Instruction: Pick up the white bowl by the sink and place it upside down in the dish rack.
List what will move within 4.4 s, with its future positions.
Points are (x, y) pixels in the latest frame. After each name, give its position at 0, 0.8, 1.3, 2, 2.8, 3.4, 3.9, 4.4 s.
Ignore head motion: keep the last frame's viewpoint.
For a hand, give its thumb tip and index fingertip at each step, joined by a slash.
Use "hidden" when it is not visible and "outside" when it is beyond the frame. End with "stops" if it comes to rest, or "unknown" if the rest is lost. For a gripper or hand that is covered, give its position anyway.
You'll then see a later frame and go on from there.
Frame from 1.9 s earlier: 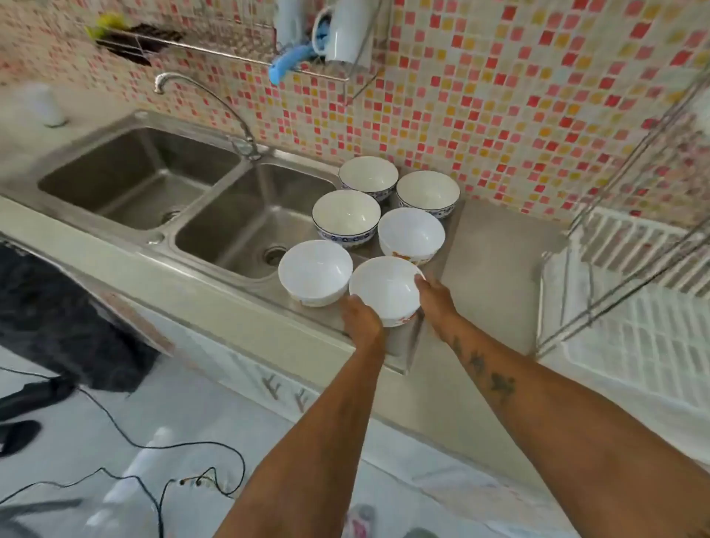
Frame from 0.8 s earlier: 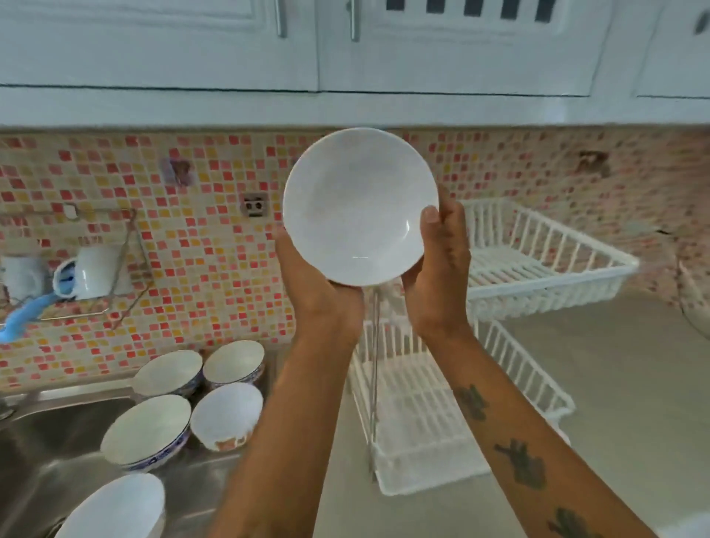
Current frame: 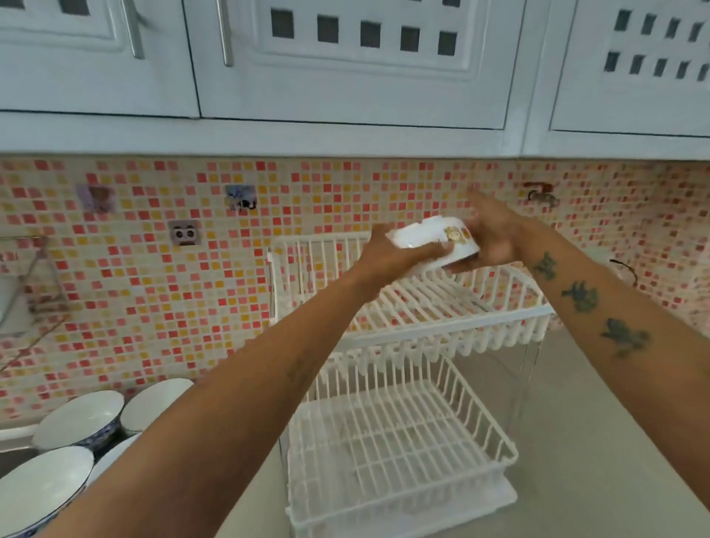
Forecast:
white bowl with printed design: (434, 243) (449, 296) hidden hidden hidden (435, 301) stops
white bowl with bear print: outside outside outside outside outside (192, 274) (406, 235) (448, 232)
left hand: (451, 243)/(405, 232) (464, 299)/(410, 247) (120, 299)/(103, 293) outside outside (98, 283)/(121, 269) (387, 208)/(419, 228) (466, 228)/(424, 203)
right hand: (462, 187)/(436, 237) (443, 244)/(445, 258) (115, 220)/(99, 239) outside (17, 511)/(30, 519) (231, 246)/(237, 231) (460, 205)/(463, 192) (492, 193)/(456, 230)

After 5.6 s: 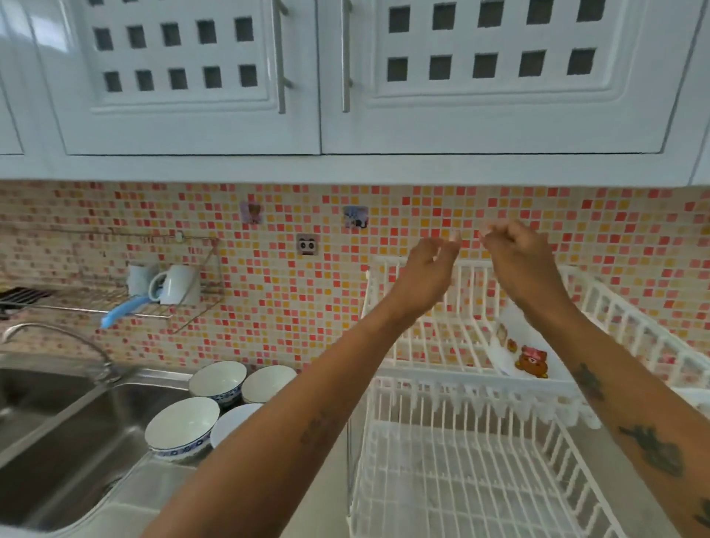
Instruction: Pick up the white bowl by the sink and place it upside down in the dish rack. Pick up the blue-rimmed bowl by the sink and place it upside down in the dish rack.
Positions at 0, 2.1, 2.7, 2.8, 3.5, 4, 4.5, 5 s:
white bowl with colorful print: (232, 424) (225, 334) (453, 253) (495, 252) (559, 323) (547, 319) hidden hidden
left hand: (459, 234)/(449, 239) (204, 336)/(224, 331) (426, 224)/(459, 239) (463, 212)/(493, 233) (573, 358)/(534, 300) (560, 333)/(519, 274) (248, 284)/(250, 286) (99, 404)/(105, 415)
right hand: (484, 225)/(477, 221) (258, 321)/(264, 305) (523, 231)/(513, 215) (578, 223)/(550, 218) (568, 303)/(569, 312) (572, 290)/(590, 278) (266, 255)/(263, 237) (178, 380)/(175, 393)

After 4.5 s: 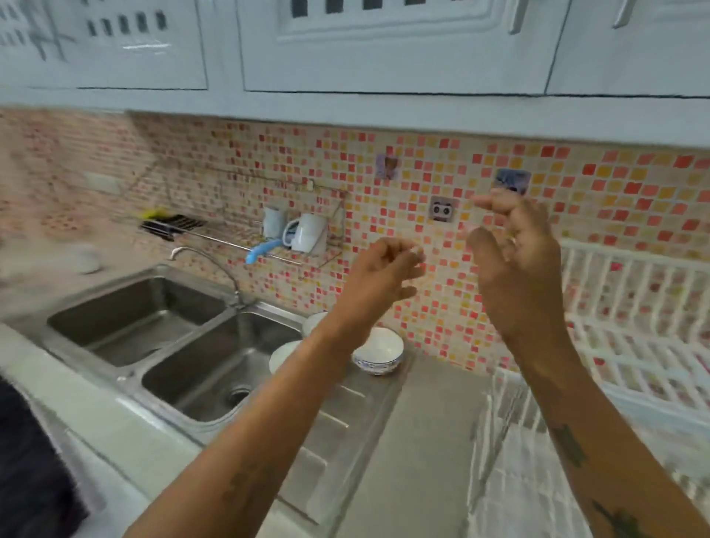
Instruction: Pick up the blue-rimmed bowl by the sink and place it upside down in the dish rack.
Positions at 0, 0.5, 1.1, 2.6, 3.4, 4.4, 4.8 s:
blue-rimmed patterned bowl: (284, 357) (284, 357) (298, 367) (687, 255) (647, 361) (651, 363) (615, 360)
left hand: (418, 250)/(420, 253) (242, 331)/(246, 341) (274, 363)/(275, 368) (654, 187)/(680, 233) (673, 398)/(647, 299) (679, 366)/(666, 271) (411, 291)/(409, 294)
right hand: (468, 222)/(466, 198) (306, 326)/(302, 337) (311, 369)/(326, 363) outside (679, 333)/(666, 338) (666, 288)/(669, 288) (415, 201)/(401, 196)

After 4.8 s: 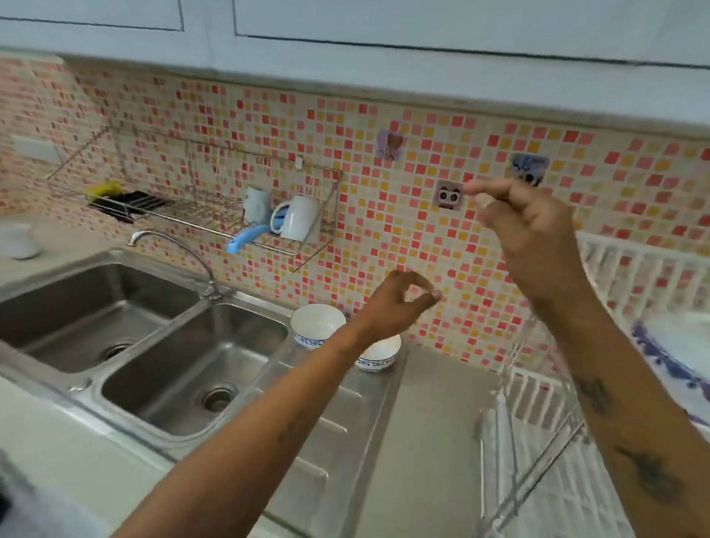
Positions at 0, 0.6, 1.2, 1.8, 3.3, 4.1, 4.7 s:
blue-rimmed patterned bowl: (380, 352) (380, 352) (368, 343) (405, 259) outside (701, 373) (701, 373)
left hand: (440, 292)/(433, 294) (336, 343)/(332, 358) (357, 359)/(352, 347) (373, 285)/(372, 234) outside outside/(664, 215) (320, 269)/(324, 289)
right hand: (478, 191)/(458, 184) (382, 347)/(394, 359) (387, 348)/(398, 355) (431, 264)/(455, 224) outside outside (356, 272)/(364, 267)

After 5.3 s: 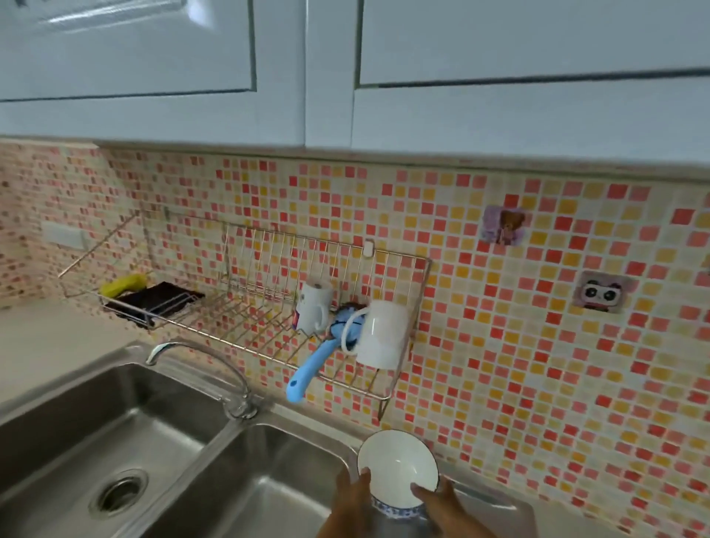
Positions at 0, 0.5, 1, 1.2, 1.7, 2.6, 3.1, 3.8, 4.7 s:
blue-rimmed patterned bowl: (397, 473) (465, 496) outside outside hidden hidden hidden hidden hidden

